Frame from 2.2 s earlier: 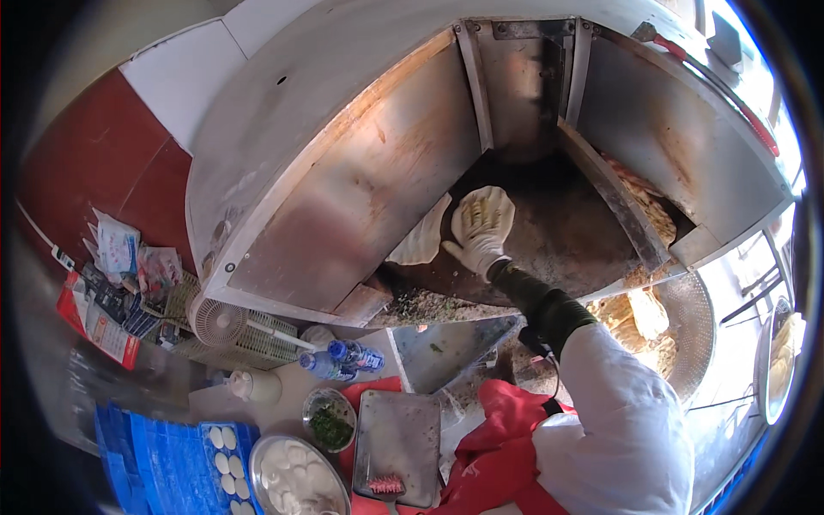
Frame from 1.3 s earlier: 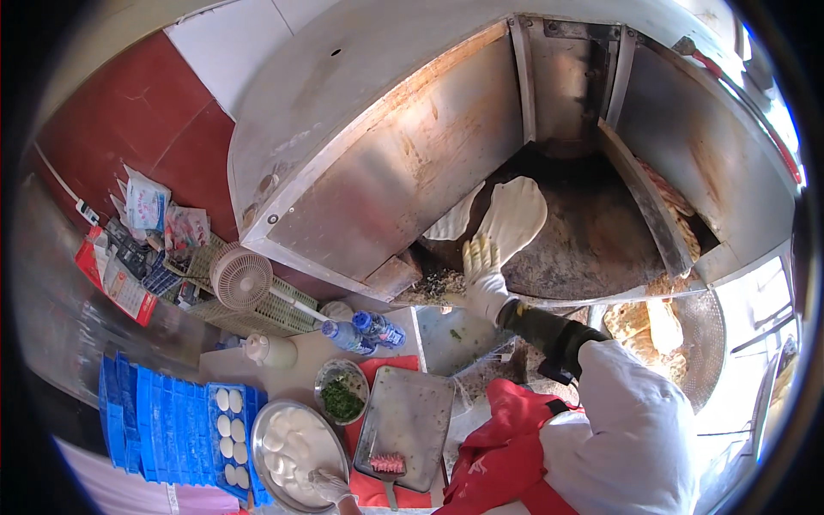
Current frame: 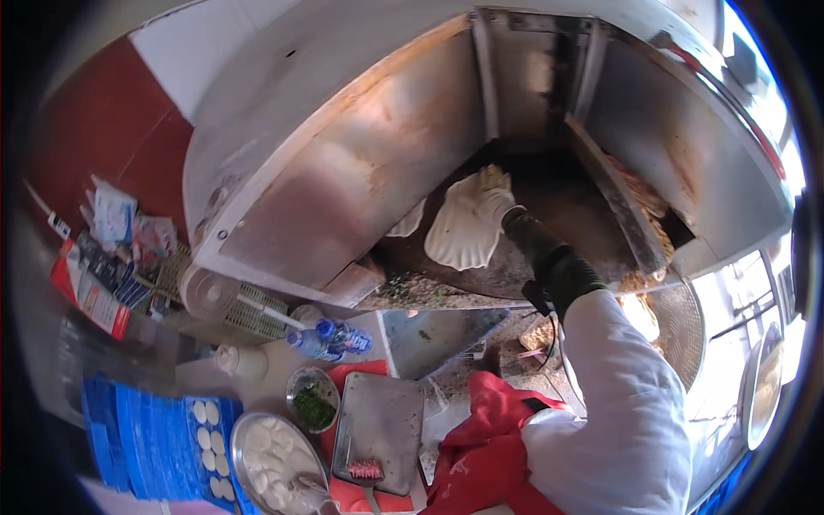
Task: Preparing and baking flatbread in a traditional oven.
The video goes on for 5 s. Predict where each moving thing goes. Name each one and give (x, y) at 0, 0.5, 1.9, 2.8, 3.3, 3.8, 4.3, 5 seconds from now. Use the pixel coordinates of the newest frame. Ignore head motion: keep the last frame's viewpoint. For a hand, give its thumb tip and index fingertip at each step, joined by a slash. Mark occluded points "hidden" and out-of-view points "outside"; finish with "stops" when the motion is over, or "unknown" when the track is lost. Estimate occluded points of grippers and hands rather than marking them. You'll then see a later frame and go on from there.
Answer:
flatbread dough: (465, 223) (456, 217) (456, 217) (456, 217) (438, 220) (429, 225) (430, 225) (419, 223)
left hand: (300, 479)/(296, 482) (301, 482)/(297, 482) (307, 477)/(300, 476) (344, 450)/(348, 448) (311, 418)/(311, 411) (327, 438)/(327, 440) (362, 470)/(357, 465) (374, 494)/(359, 487)
right hand: (463, 198)/(483, 162) (396, 316)/(411, 263) (356, 392)/(347, 389) (399, 283)/(396, 278) (438, 227)/(441, 224) (451, 185)/(456, 185) (430, 230)/(430, 218) (442, 186)/(441, 180)

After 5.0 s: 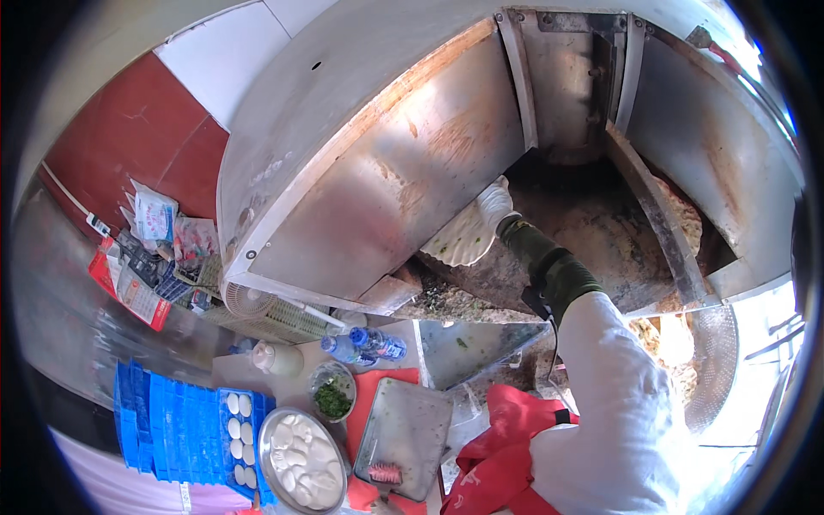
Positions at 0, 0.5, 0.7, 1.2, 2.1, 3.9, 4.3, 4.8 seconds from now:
flatbread dough: (465, 230) (491, 217) (491, 217) (484, 224) (458, 216) stops
pink spiked dough roller: (385, 478) (456, 251) (447, 242) (444, 340) (384, 456) (374, 468) stops
left hand: (393, 493)/(380, 485) (447, 315)/(437, 283) (464, 259)/(453, 224) (435, 399)/(430, 369) (412, 482)/(391, 476) (401, 490)/(369, 484) (344, 476)/(320, 469) (327, 437)/(316, 428)
right hand: (489, 193)/(488, 187) (485, 269)/(496, 231) (534, 248)/(543, 214) (462, 264)/(452, 242) (470, 366)/(471, 362) (410, 376)/(401, 371) (455, 335)/(445, 324) (430, 386)/(438, 383)

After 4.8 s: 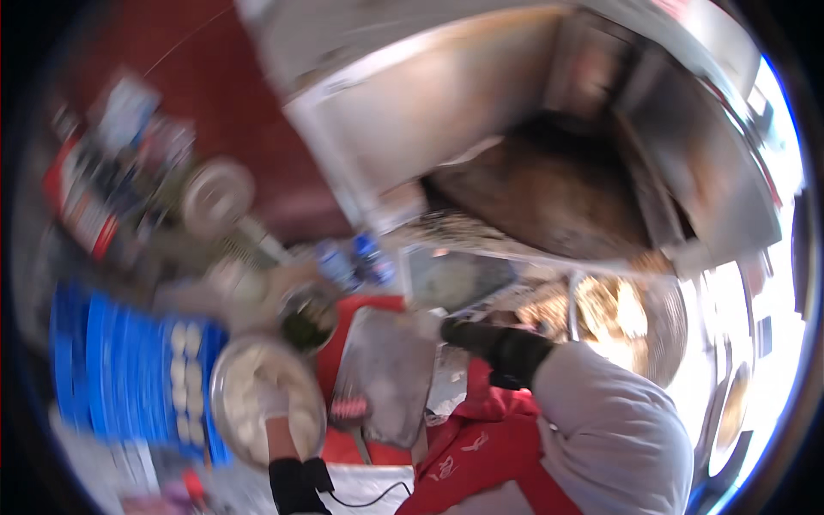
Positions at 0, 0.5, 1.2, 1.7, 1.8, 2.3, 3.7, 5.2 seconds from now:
flatbread dough: hidden hidden hidden (378, 368) (370, 370) (475, 227) (523, 165) (518, 170)
left hand: (288, 375)/(275, 364) (294, 359)/(269, 343) (367, 356)/(341, 336) (353, 370)/(350, 353) (366, 374)/(359, 362) (444, 242)/(440, 235) (300, 419)/(281, 422) (292, 418)/(283, 415)
right hand: (413, 318)/(419, 318) (397, 321)/(394, 307) (363, 371)/(360, 358) (380, 362)/(379, 347) (388, 364)/(386, 351) (475, 205)/(470, 200) (492, 177)/(515, 146) (474, 215)/(507, 183)

